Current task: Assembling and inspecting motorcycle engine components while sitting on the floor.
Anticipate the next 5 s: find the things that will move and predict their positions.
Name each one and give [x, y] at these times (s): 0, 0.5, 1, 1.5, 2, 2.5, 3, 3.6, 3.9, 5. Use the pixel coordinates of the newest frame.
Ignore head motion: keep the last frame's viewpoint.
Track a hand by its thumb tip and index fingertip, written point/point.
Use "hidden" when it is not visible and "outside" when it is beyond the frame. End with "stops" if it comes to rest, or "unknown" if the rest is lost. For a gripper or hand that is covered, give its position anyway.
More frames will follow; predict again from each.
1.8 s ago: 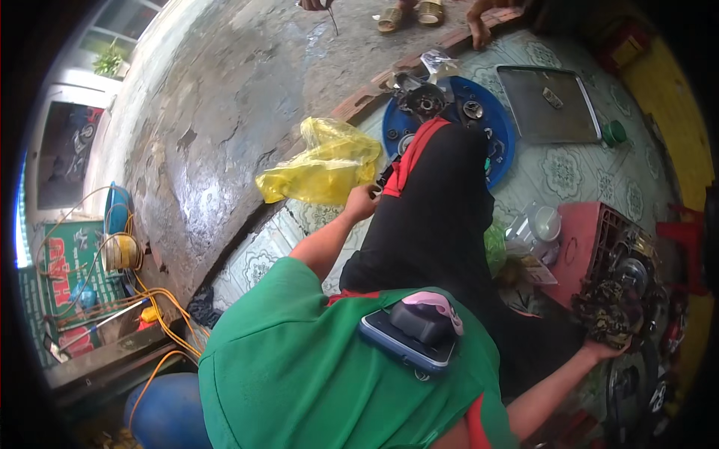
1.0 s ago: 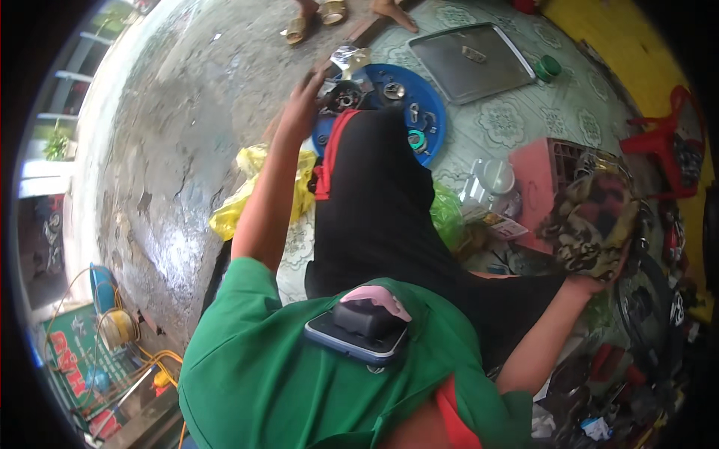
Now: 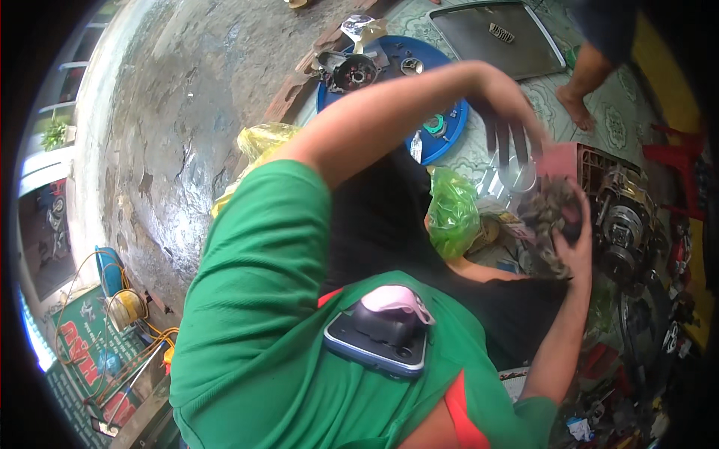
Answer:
dirty patterned rag: [549, 224] [515, 224] [526, 204] [523, 201] [509, 229] [522, 222] [510, 237] [513, 227] [519, 232] [513, 243]
round silver metal cap: [412, 67] [433, 52] [461, 32] [474, 44] [484, 54] [492, 62] stops
small metal lever: [430, 90] [430, 90] [430, 90] hidden hidden hidden hidden hidden [458, 71] hidden
left hand: [539, 135]/[534, 142] [407, 69]/[400, 56] [461, 19]/[466, 26] [622, 174]/[606, 213] [453, 114]/[442, 103] [465, 69]/[456, 47] [424, 97]/[431, 87] [423, 109]/[424, 109] [446, 83]/[446, 77] [437, 113]/[440, 109]
right hand: [548, 221]/[580, 178] [515, 255]/[516, 201] [518, 227]/[535, 178] [511, 240]/[520, 207] [513, 249]/[521, 209] [521, 251]/[527, 203] [512, 270]/[521, 218] [512, 262]/[522, 210] [513, 264]/[525, 215] [516, 277]/[525, 229]

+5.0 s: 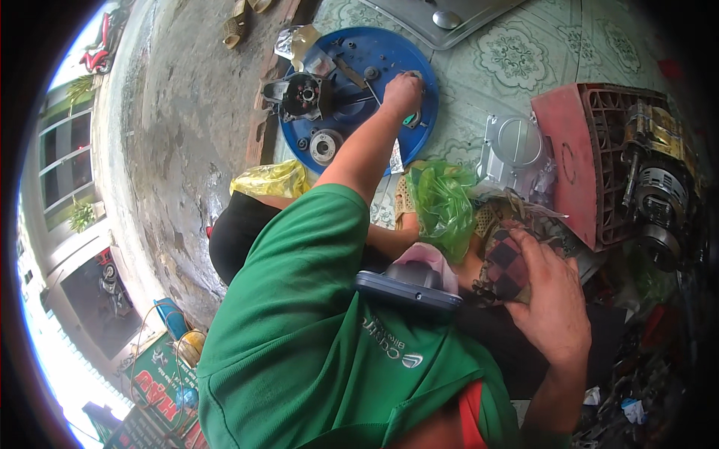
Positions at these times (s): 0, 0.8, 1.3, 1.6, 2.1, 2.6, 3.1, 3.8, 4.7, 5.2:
dirty patterned rag: [508, 258] [497, 266] [504, 263] [503, 261] [503, 261] [509, 258] [514, 272] [526, 257] [522, 246] [523, 250]
green gasket: [410, 119] [410, 119] [410, 119] [410, 119] [407, 124] [420, 27] [421, 5] stops
curved dark metal arm: [415, 77] [412, 22] outside stops
small round metal gear: [372, 73] [372, 73] [372, 73] [372, 73] [372, 73] [372, 73] [372, 73] hidden [374, 57] [384, 122]
left hand: [418, 95]/[421, 88] [395, 114]/[403, 106] [408, 114]/[412, 102] [409, 122]/[411, 100] [408, 121]/[408, 102] [412, 26]/[400, 22] [335, 59]/[337, 44] [383, 73]/[384, 64] [360, 55]/[382, 54] [395, 123]/[391, 119]
right hand: [515, 300]/[521, 238] [505, 304]/[510, 237] [506, 302]/[518, 236] [506, 303]/[517, 237] [506, 302]/[519, 239] [517, 296]/[523, 231] [525, 296]/[531, 238] [528, 274]/[536, 235] [531, 265]/[535, 225] [532, 266]/[537, 229]

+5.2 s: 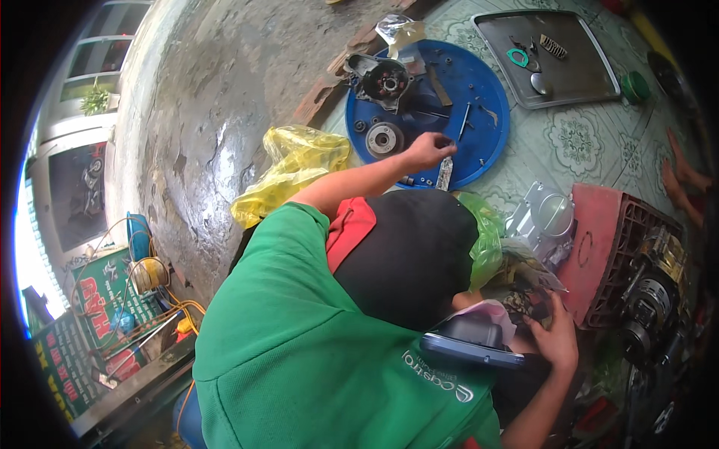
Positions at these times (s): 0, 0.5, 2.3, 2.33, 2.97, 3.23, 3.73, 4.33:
dirty patterned rag: [528, 305] [522, 300] [557, 300] [556, 297] [530, 278] [522, 282] stops
small round metal gear: [443, 143] [432, 147] [487, 156] stops
shiny plastic parts packets: [401, 36] [401, 36] [393, 31] [397, 30] [413, 2] [423, 27] [452, 69] [459, 173]
left hand: [455, 149]/[450, 142] [439, 157]/[435, 142] [416, 42]/[400, 37] [406, 39]/[384, 31] [398, 7]/[400, 4] [397, 19]/[401, 16] [431, 66]/[436, 61] [442, 66]/[442, 63]
right hand: [531, 322]/[545, 292] [529, 317]/[543, 286] [584, 291]/[566, 276] [577, 290]/[562, 278] [546, 277]/[551, 259] [532, 279]/[540, 262] [525, 279]/[537, 264] [520, 288]/[538, 274]

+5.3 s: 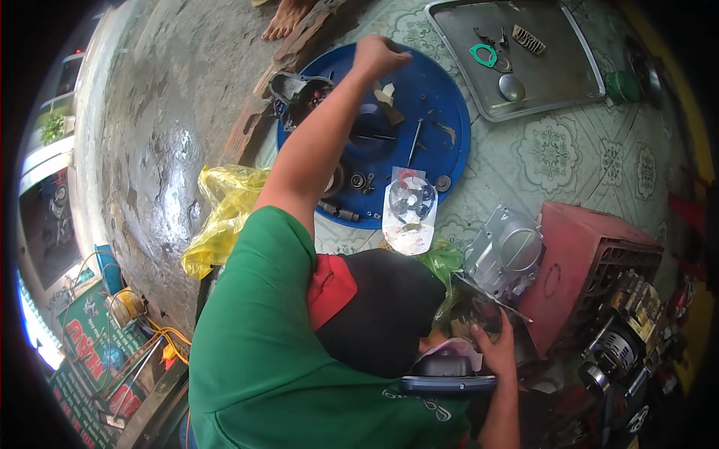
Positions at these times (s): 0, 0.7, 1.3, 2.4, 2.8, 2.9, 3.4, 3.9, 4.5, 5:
dirty patterned rag: [481, 320] [479, 322] [474, 321] [466, 321] [436, 320] [434, 327] [445, 328] [467, 329] [465, 331] [459, 332]
left hand: [410, 60]/[399, 56] [424, 48]/[414, 54] [438, 79]/[428, 76] [459, 70]/[453, 67] [465, 44]/[456, 45] [434, 16]/[428, 12] [358, 29]/[350, 29] [375, 49]/[361, 50] [475, 41]/[474, 45] [362, 38]/[349, 38]
right hand: [473, 328]/[499, 307] [473, 329]/[489, 311] [465, 334]/[481, 315] [453, 336]/[474, 315] [421, 336]/[445, 311] [417, 335]/[435, 307] [444, 337]/[469, 312] [463, 333]/[483, 314] [462, 340]/[479, 323] [453, 342]/[474, 320]

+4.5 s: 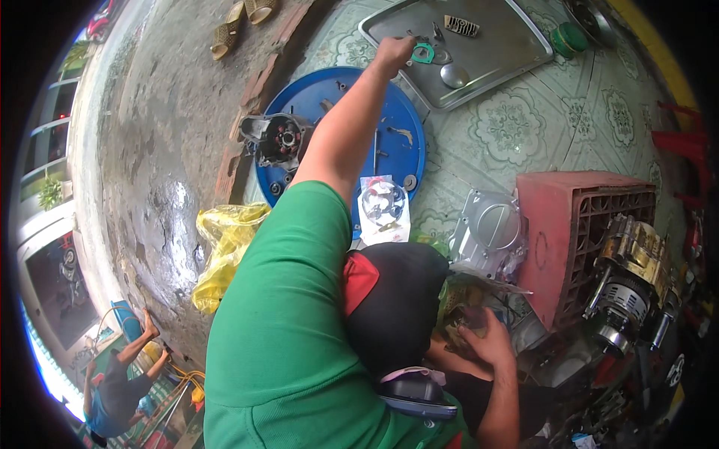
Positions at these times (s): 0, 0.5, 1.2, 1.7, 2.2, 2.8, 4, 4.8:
long metal bolt: [375, 153] [375, 153] [375, 153] [375, 153] [375, 153] [375, 153] [375, 153] [390, 146]
left hand: [416, 44]/[417, 48] [313, 69]/[304, 71] [353, 86]/[348, 82] [345, 82]/[340, 77] [353, 93]/[351, 83] [369, 109]/[367, 101] [373, 131]/[361, 115] [386, 151]/[388, 143]

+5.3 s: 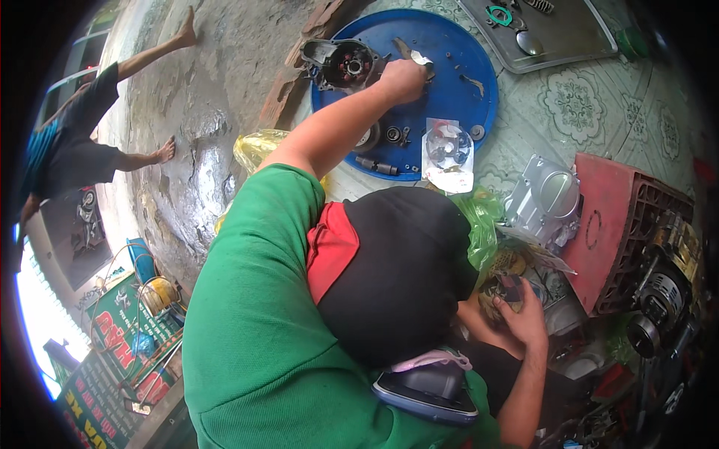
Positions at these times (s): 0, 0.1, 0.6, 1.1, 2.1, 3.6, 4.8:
long metal bolt: [453, 83] [452, 81] [449, 68] [508, 41] stops
engine cover with stator coil: [344, 64] [344, 64] [344, 64] [344, 64] [344, 64] [344, 64] outside
left hand: [417, 83]/[415, 81] [421, 85]/[419, 85] [446, 77]/[437, 75] [478, 8]/[475, 19] [363, 35]/[355, 31] [365, 2]/[349, 6] [408, 16]/[412, 18]

